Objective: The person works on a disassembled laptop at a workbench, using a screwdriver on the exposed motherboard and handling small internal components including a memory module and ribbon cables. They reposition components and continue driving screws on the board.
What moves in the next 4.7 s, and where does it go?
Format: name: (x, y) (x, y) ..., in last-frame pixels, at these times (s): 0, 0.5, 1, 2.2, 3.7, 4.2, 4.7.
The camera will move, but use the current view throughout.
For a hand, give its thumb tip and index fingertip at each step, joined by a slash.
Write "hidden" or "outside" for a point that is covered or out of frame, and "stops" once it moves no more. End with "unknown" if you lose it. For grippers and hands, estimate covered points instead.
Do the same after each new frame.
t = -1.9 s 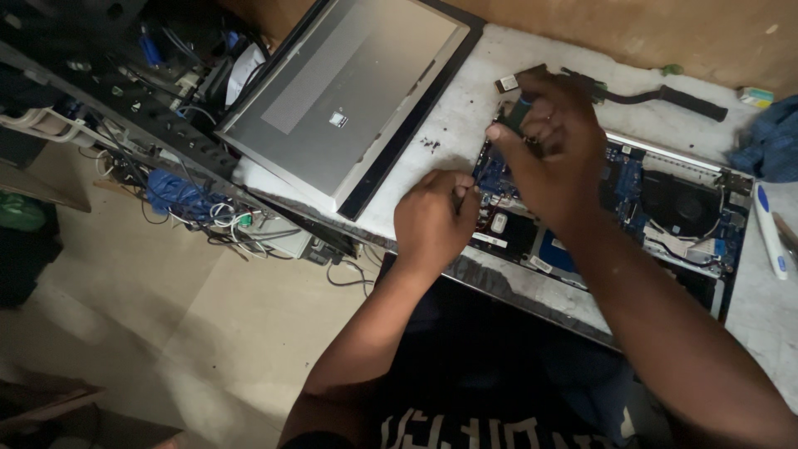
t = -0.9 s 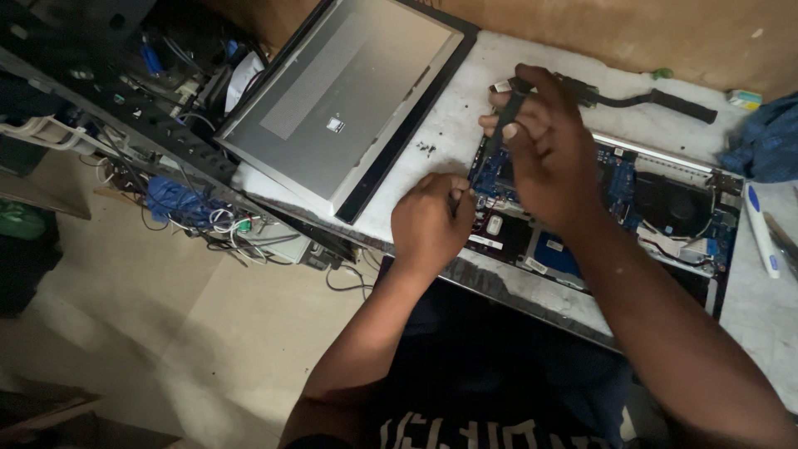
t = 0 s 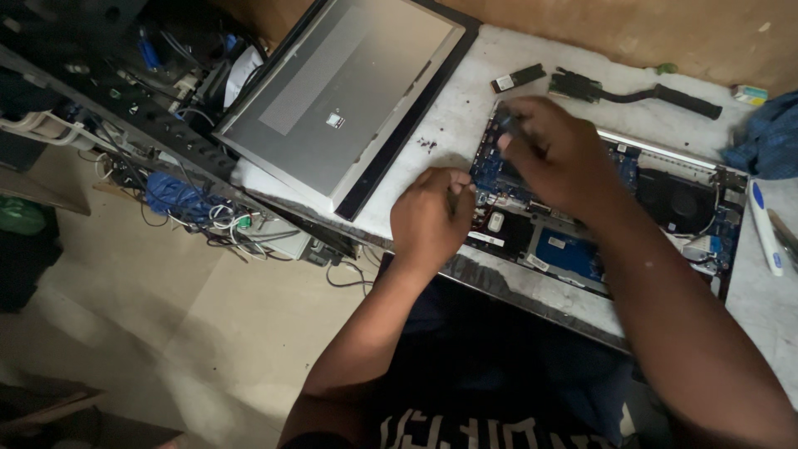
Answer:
dark green precision screwdriver: (516, 132) (498, 172) (491, 167) (469, 165) (466, 168) (475, 172) (486, 169)
right hand: (505, 144)/(505, 114) (477, 190)/(485, 179) (483, 187)/(481, 175) (473, 194)/(488, 176) (474, 196)/(487, 176) (494, 179)/(490, 170) (486, 192)/(496, 182)

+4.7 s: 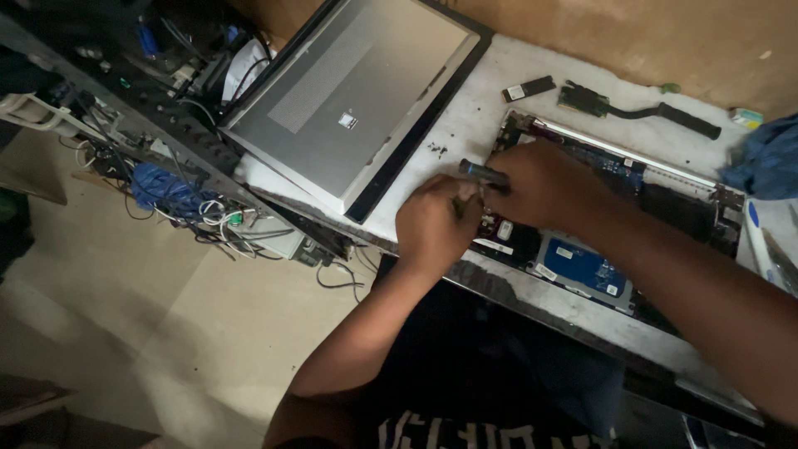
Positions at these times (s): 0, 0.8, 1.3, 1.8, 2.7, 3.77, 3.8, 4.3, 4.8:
dark green precision screwdriver: (487, 176) (486, 186) (561, 126) (555, 137) (533, 144) (523, 142) stops
right hand: (487, 199)/(497, 190) (502, 186)/(497, 173) (539, 133)/(538, 120) (534, 139)/(548, 112) (521, 146)/(530, 117) (505, 154)/(556, 97) (505, 150)/(555, 94) (520, 141)/(562, 85) (516, 148)/(557, 82)

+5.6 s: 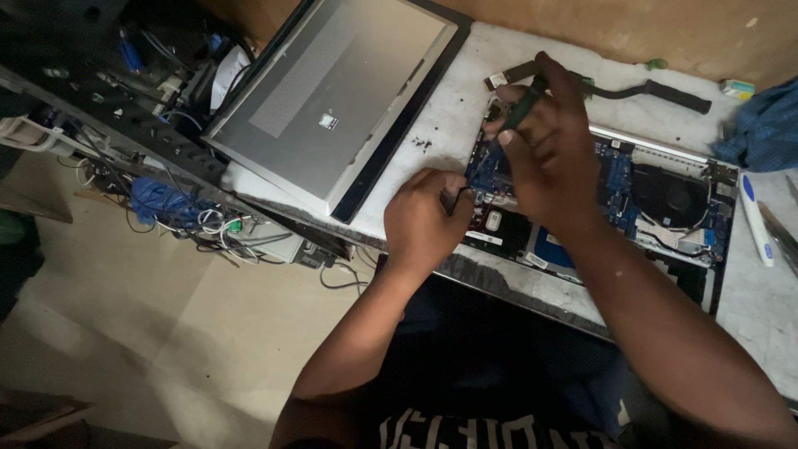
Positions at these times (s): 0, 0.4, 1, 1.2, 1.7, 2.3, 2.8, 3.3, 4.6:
dark green precision screwdriver: (510, 123) (505, 129) (503, 129) (507, 130) (516, 125) (537, 120) (539, 110) (516, 123) (516, 126)
left hand: (467, 194)/(462, 186) (468, 194)/(461, 185) (468, 193)/(462, 185) (467, 194)/(461, 186) (468, 192)/(460, 186) (458, 188)/(458, 180) (451, 181)/(446, 175) (441, 171)/(438, 171) (389, 141)/(396, 132)
right hand: (507, 133)/(545, 65) (480, 148)/(522, 79) (504, 137)/(533, 80) (490, 134)/(535, 85) (522, 124)/(559, 74) (538, 124)/(577, 74) (534, 127)/(572, 60) (514, 141)/(535, 71) (515, 140)/(532, 83)

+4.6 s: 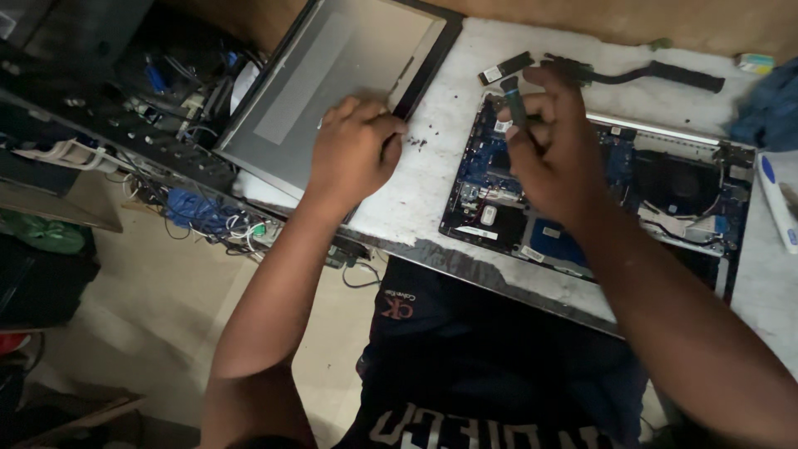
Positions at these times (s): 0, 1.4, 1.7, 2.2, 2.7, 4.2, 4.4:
dark green precision screwdriver: (519, 118) (520, 122) (519, 120) (529, 127) (535, 125) (528, 132) (525, 134)
left hand: (394, 141)/(401, 132) (415, 156)/(413, 149) (416, 146)/(416, 134) (436, 180)/(441, 177) (438, 180)/(449, 184) (431, 169)/(439, 175) (432, 169)/(441, 175)
right hand: (519, 132)/(532, 73) (518, 136)/(530, 78) (517, 135)/(527, 79) (531, 122)/(581, 52) (526, 131)/(578, 79) (518, 133)/(570, 105) (517, 133)/(567, 104)

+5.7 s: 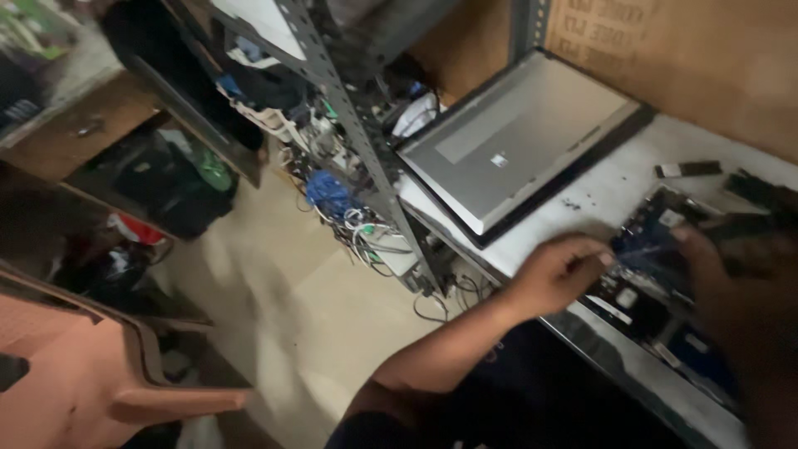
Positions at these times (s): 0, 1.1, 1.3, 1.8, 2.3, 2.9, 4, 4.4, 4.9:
dark green precision screwdriver: (704, 232) (642, 216) (643, 219) (644, 221) (638, 226) (643, 213) stops
left hand: (605, 264)/(608, 258) (584, 258)/(601, 252) (584, 262)/(600, 255) (588, 268)/(607, 257) (588, 269)/(607, 253) (579, 256)/(599, 239) stops
right hand: (675, 248)/(714, 247) (631, 233)/(667, 178) (629, 233)/(667, 178) (627, 235)/(662, 181) (616, 238)/(651, 190) (641, 219)/(647, 191) (624, 221)/(652, 194) (621, 222)/(648, 190) (637, 223)/(660, 199)

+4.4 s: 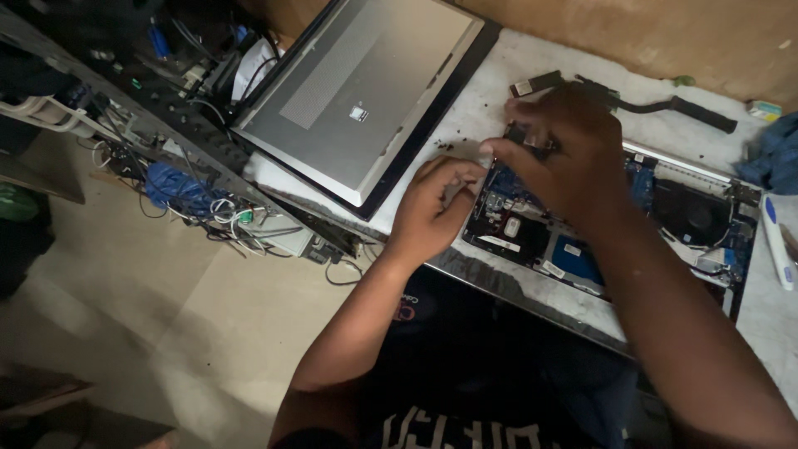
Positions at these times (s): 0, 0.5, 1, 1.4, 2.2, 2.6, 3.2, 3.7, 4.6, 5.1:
dark green precision screwdriver: (510, 138) (509, 136) (507, 141) (509, 157) (670, 156) (649, 156) (632, 159) (621, 162) (614, 167) (599, 178)
left hand: (468, 191)/(479, 173) (468, 191)/(479, 171) (468, 191)/(479, 172) (467, 191)/(479, 172) (421, 161)/(421, 142) (408, 141)/(416, 137) (406, 135)/(405, 136) (409, 143)/(407, 133) (464, 191)/(464, 183) (477, 200)/(480, 201)
right hand: (491, 148)/(507, 111) (504, 147)/(519, 118) (508, 154)/(505, 123) (492, 159)/(489, 136) (720, 132)/(747, 112) (688, 132)/(712, 111) (655, 144)/(676, 122) (640, 145)/(659, 117) (644, 147)/(668, 121) (628, 171)/(668, 153)

